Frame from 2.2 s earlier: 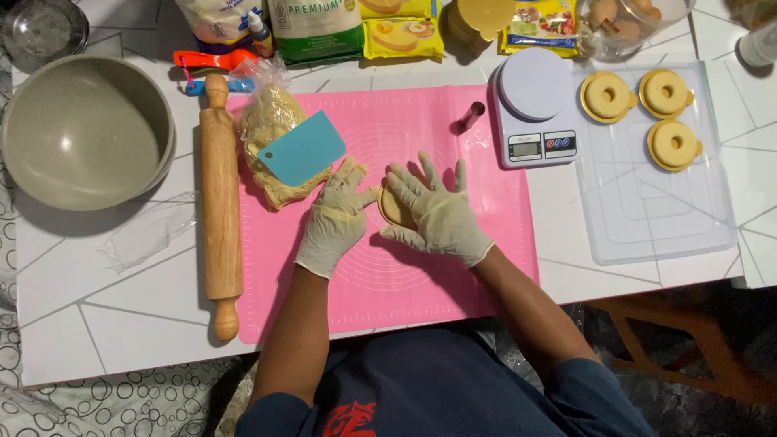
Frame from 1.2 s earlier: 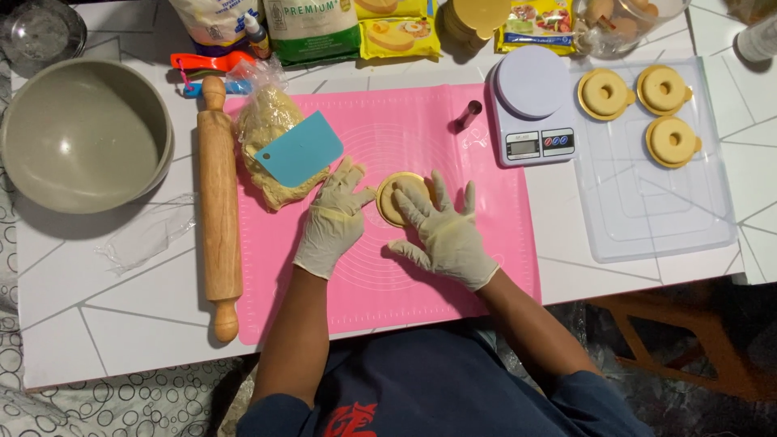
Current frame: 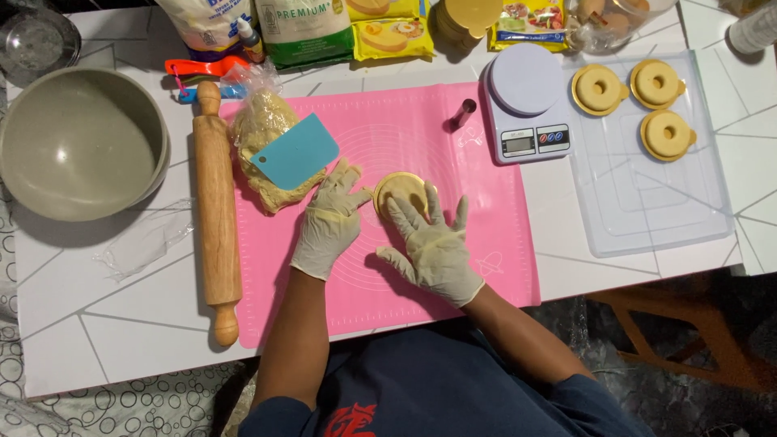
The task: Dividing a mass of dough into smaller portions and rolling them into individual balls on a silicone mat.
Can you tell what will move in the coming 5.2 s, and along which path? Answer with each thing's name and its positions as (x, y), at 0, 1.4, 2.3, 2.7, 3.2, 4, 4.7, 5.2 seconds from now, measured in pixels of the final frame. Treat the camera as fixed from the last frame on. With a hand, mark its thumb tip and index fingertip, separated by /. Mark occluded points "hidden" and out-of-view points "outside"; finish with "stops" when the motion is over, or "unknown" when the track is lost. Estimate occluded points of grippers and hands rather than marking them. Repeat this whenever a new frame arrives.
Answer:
right hand: (377, 256)/(388, 201) (399, 242)/(393, 193) (403, 242)/(404, 187) (429, 232)/(438, 170) (381, 244)/(383, 183) (384, 232)/(387, 175) (424, 227)/(437, 166) (386, 256)/(385, 193)

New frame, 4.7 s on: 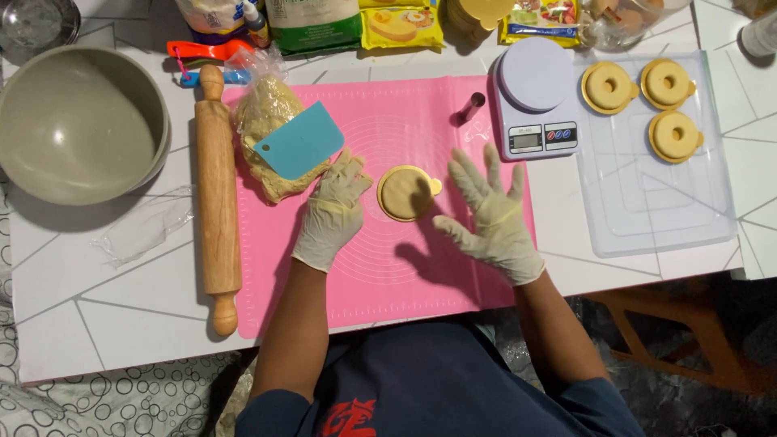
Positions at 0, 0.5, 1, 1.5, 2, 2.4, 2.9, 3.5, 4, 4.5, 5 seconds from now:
small metal tube cutter: (472, 107) (472, 107) (472, 107) (472, 107) (472, 107) (457, 121) (438, 140) (410, 189) stops
right hand: (429, 222)/(445, 160) (389, 250)/(391, 186) (395, 245)/(398, 183) (399, 241)/(401, 179) (392, 243)/(394, 183) (469, 112)/(472, 75) (436, 146)/(435, 127) (407, 200)/(396, 187) (404, 195)/(391, 182) (405, 205)/(395, 192) (406, 196)/(394, 185)

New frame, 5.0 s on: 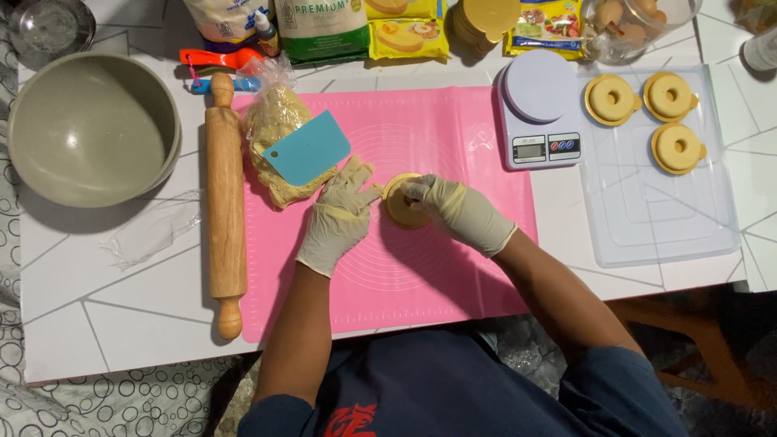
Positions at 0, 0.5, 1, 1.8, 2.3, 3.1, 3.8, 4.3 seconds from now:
right hand: (410, 204)/(399, 193) (431, 191)/(406, 169) (419, 205)/(402, 191) (415, 214)/(401, 176) (414, 204)/(408, 191) (421, 205)/(399, 189) (424, 200)/(410, 185) (425, 209)/(404, 188)

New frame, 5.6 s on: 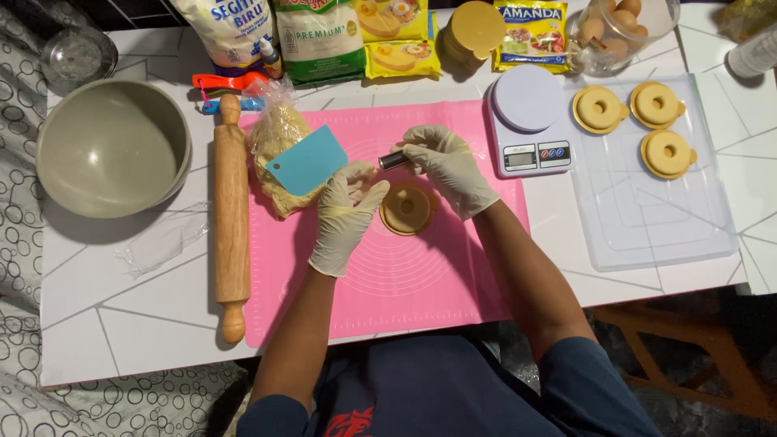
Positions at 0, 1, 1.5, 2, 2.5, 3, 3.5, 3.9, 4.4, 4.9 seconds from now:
small metal tube cutter: (395, 159) (406, 168) (396, 161) (393, 153) (423, 148) (449, 135) (473, 122) stops
left hand: (388, 185)/(369, 166) (397, 176)/(397, 156) (389, 169)/(379, 148) (386, 165)/(374, 149) (319, 194)/(315, 187) (324, 195)/(311, 193) (310, 193)/(309, 207) (371, 230)/(362, 228) (379, 238)/(366, 221) (383, 238)/(368, 216)
right hand: (400, 146)/(405, 137) (471, 96)/(415, 78) (416, 116)/(406, 109) (401, 148)/(400, 143) (426, 147)/(427, 134) (452, 124)/(460, 108) (460, 124)/(467, 106) (442, 210)/(440, 203) (438, 213)/(437, 206) (431, 197)/(435, 197)

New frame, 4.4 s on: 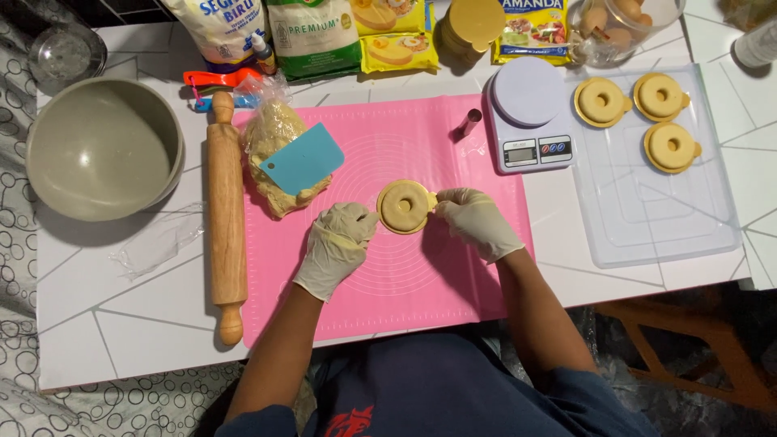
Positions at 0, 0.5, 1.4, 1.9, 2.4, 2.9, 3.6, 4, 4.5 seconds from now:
dough ring on gold base: (404, 206) (405, 205) (413, 162) (409, 162) (431, 169) (557, 152) (620, 149) (615, 152) (611, 151)
left hand: (378, 235)/(364, 218) (381, 235)/(366, 213) (387, 183)/(388, 176) (386, 178)/(384, 172) (391, 190)/(393, 185) (382, 210)/(379, 199) stops
right hand: (436, 210)/(435, 203) (430, 194)/(433, 194) (430, 133)/(424, 132) (428, 135)/(420, 131) (453, 143)/(447, 139) (586, 133)/(587, 128) (652, 140)/(656, 138) (644, 136)/(647, 131) (648, 137)/(644, 136)

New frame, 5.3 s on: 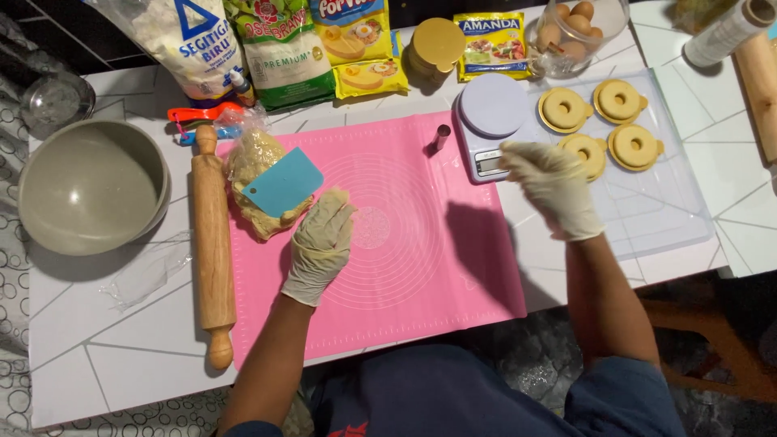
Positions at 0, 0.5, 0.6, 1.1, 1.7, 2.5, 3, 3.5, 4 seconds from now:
blue plastic dough scraper: (284, 183) (284, 183) (284, 183) (284, 183) (284, 183) (270, 210) (264, 214) (266, 219) (285, 238)
left hand: (348, 222)/(350, 196) (370, 233)/(364, 204) (370, 231)/(364, 202) (368, 229)/(364, 204) (308, 209)/(309, 196) (264, 190)/(256, 177) (263, 202)/(252, 185) (262, 205)/(252, 193) (258, 200)/(249, 188)
right hand: (498, 155)/(497, 148) (424, 215)/(421, 198) (453, 195)/(457, 188) (481, 170)/(515, 153) (355, 190)/(346, 163) (295, 198)/(277, 190) (305, 207)/(282, 204) (285, 218)/(264, 220) (298, 245)/(291, 233)

